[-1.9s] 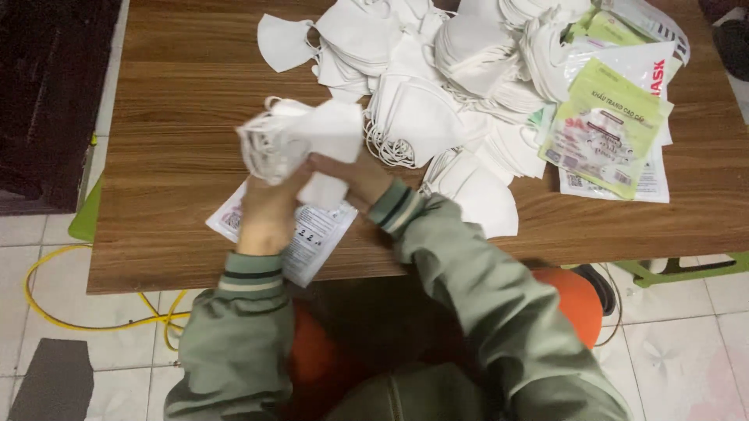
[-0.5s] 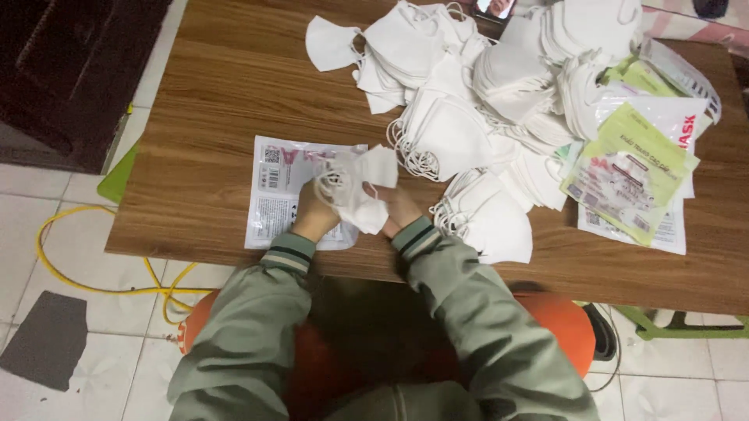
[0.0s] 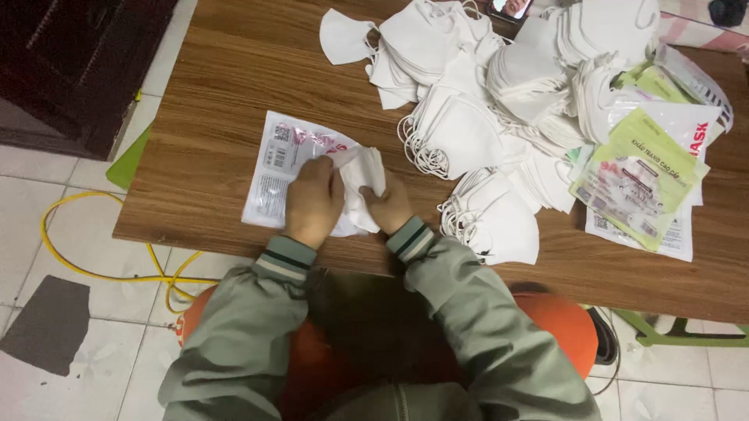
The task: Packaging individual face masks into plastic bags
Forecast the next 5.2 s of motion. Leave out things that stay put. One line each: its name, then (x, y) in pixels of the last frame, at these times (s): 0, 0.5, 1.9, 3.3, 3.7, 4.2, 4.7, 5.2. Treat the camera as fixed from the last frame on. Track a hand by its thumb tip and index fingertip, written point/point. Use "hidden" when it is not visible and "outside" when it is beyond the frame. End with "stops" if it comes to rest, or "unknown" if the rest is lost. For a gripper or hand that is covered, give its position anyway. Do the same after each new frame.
white 9A mask plastic bag: (293, 170) (293, 170) (356, 179) (258, 106) stops
stack of white face masks: hidden hidden hidden hidden hidden (424, 160) (397, 141) (389, 142)
left hand: (336, 173)/(333, 172) (347, 183)/(335, 181) (311, 145)/(311, 144) (355, 120)/(343, 98) (396, 143)/(395, 126) (416, 147)/(422, 144) (369, 120)/(382, 123) (373, 127)/(380, 127)
right hand: (360, 183)/(366, 165) (360, 182)/(370, 171) (409, 164)/(461, 106) (469, 150)/(492, 110) (478, 149)/(492, 125) (435, 167)/(443, 159) (470, 150)/(490, 112) (472, 138)/(477, 126)

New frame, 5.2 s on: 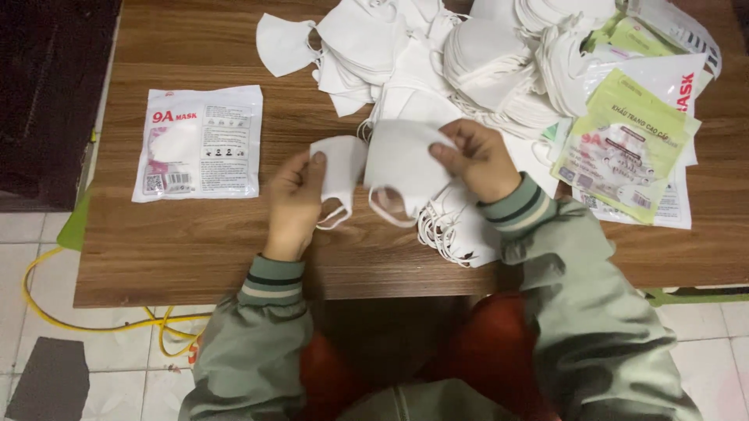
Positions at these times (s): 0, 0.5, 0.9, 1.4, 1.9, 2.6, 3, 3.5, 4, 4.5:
stack of white face masks: (337, 170) (377, 189) (361, 178) (349, 172) (364, 180) (377, 193) (350, 185) (375, 185) (369, 189) (353, 178)
white face mask: hidden hidden hidden hidden hidden hidden (396, 167) (386, 183) hidden hidden
left hand: (315, 157)/(324, 154) (348, 162)/(363, 157) (330, 162)/(344, 158) (320, 153)/(334, 152) (330, 156)/(342, 154) (364, 176)/(362, 160) (344, 176)/(347, 161) (349, 166)/(359, 152) (351, 181)/(366, 170) (334, 170)/(346, 157)
right hand: (428, 149)/(432, 135) (405, 170)/(407, 163) (423, 161)/(428, 135) (448, 140)/(452, 115) (405, 164)/(407, 151) (391, 174)/(393, 166) (412, 153)/(417, 153) (394, 161)/(397, 155) (412, 146)/(417, 129) (440, 136)/(453, 127)

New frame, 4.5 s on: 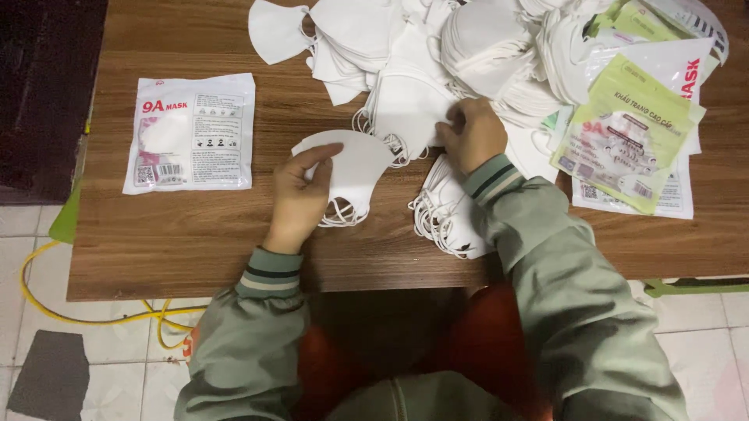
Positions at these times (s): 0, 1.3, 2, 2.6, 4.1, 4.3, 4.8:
stack of white face masks: (349, 168) (362, 177) (328, 158) (360, 175) (329, 160) (325, 157) (360, 167)
white face mask: hidden hidden (411, 116) (377, 172) hidden hidden hidden
white face mask: hidden hidden hidden hidden (417, 108) (427, 106) (370, 162)
left hand: (330, 160)/(342, 147) (346, 149)/(351, 148) (311, 143)/(323, 145) (331, 144)/(349, 148) (310, 145)/(323, 146) (303, 146)/(315, 146) (321, 142)/(338, 151)
right hand: (438, 125)/(451, 116) (413, 157)/(412, 154) (442, 118)/(447, 105) (411, 160)/(417, 157) (454, 104)/(455, 89) (476, 96)/(471, 86) (411, 146)/(408, 146)

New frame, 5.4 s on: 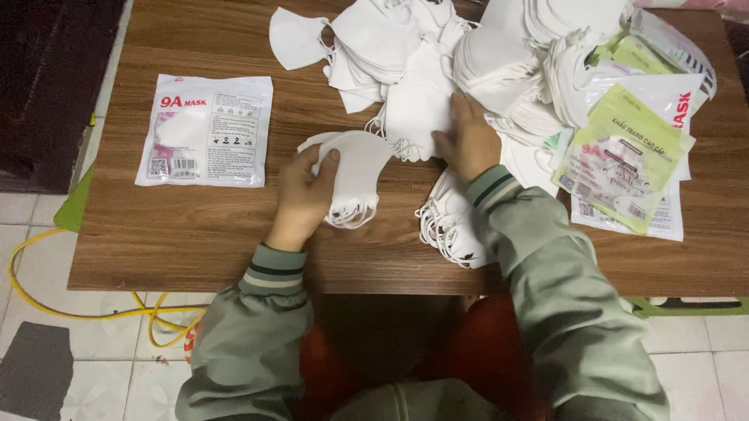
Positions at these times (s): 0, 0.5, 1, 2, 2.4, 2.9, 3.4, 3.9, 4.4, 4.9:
stack of white face masks: (353, 168) (330, 153) (371, 174) (350, 164) (344, 163) (349, 160) (342, 156) (351, 165) (365, 175) (371, 179)
small pile of white face masks: (452, 225) (452, 225) (452, 225) (452, 225) (452, 225) (487, 218) (456, 235) (477, 138) (488, 132) (488, 132)
white face mask: hidden (418, 126) (380, 171) hidden hidden hidden hidden hidden hidden hidden
white face mask: hidden hidden hidden (412, 119) (413, 157) hidden hidden hidden hidden hidden
left hand: (336, 146)/(346, 143) (320, 145)/(329, 144) (350, 146)/(357, 147) (332, 168)/(336, 151) (345, 149)/(339, 146) (323, 146)/(325, 143) (311, 145)/(312, 143) (322, 152)/(322, 149) (342, 161)/(340, 161) (357, 168)/(355, 163)
right hand: (437, 136)/(454, 96) (457, 121)/(459, 117) (412, 161)/(413, 155) (438, 132)/(444, 104) (446, 146)/(442, 134) (474, 216)/(495, 175) (438, 231)/(445, 190) (462, 148)/(475, 96) (478, 163)/(487, 131) (471, 163)/(477, 147)

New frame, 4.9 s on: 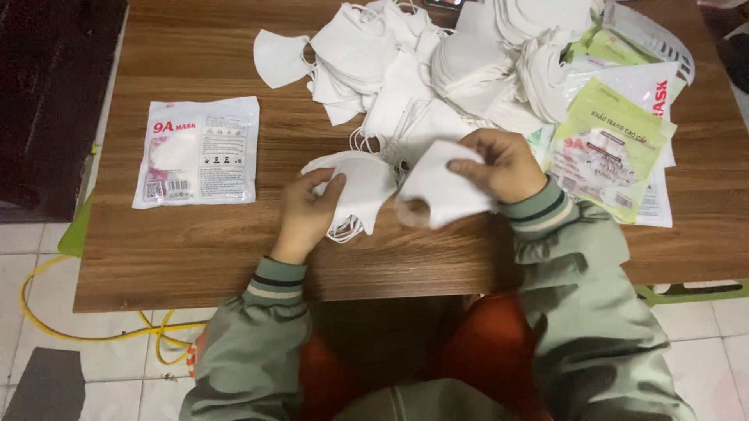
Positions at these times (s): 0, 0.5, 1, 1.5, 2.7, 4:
stack of white face masks: (356, 187) (382, 214) (386, 212) (367, 199) (376, 206) (360, 202)
white face mask: (447, 182) (396, 217) (395, 214) hidden hidden hidden
left hand: (341, 178)/(339, 174) (370, 192)/(370, 190) (372, 191)/(371, 187) (355, 185)/(352, 182) (354, 178)/(359, 183) (344, 178)/(345, 176)
right hand: (448, 166)/(453, 150) (393, 198)/(395, 184) (390, 193)/(396, 189) (446, 153)/(457, 124) (399, 186)/(397, 182) (413, 178)/(415, 164)

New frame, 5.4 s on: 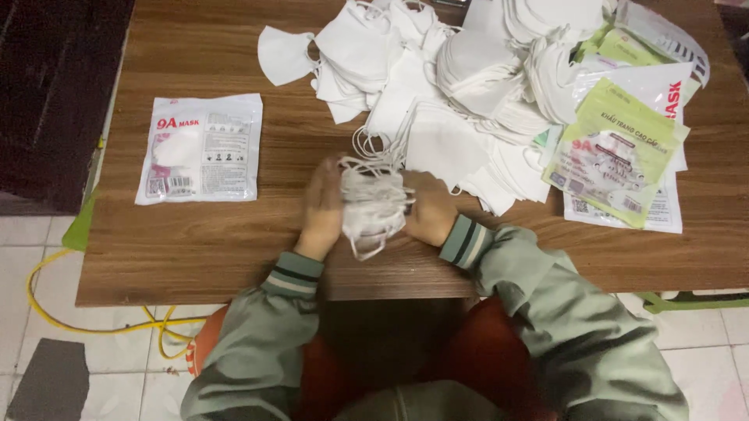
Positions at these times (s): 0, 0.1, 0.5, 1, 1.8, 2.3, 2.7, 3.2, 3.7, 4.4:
stack of white face masks: (372, 205) (378, 208) (382, 212) (387, 208) (378, 201) stops
left hand: (335, 163)/(359, 158) (340, 163)/(361, 160) (345, 158)/(343, 150) (385, 187)/(369, 163) (350, 166)/(358, 165) (347, 167)/(360, 166) (353, 162)/(368, 165) stops
right hand: (373, 219)/(381, 184) (375, 218)/(385, 189) (386, 213)/(394, 187) (396, 198)/(413, 146) (416, 206)/(412, 172) (411, 212)/(420, 148) (409, 202)/(407, 169) (413, 203)/(407, 180) (405, 214)/(402, 181) (416, 208)/(411, 186)

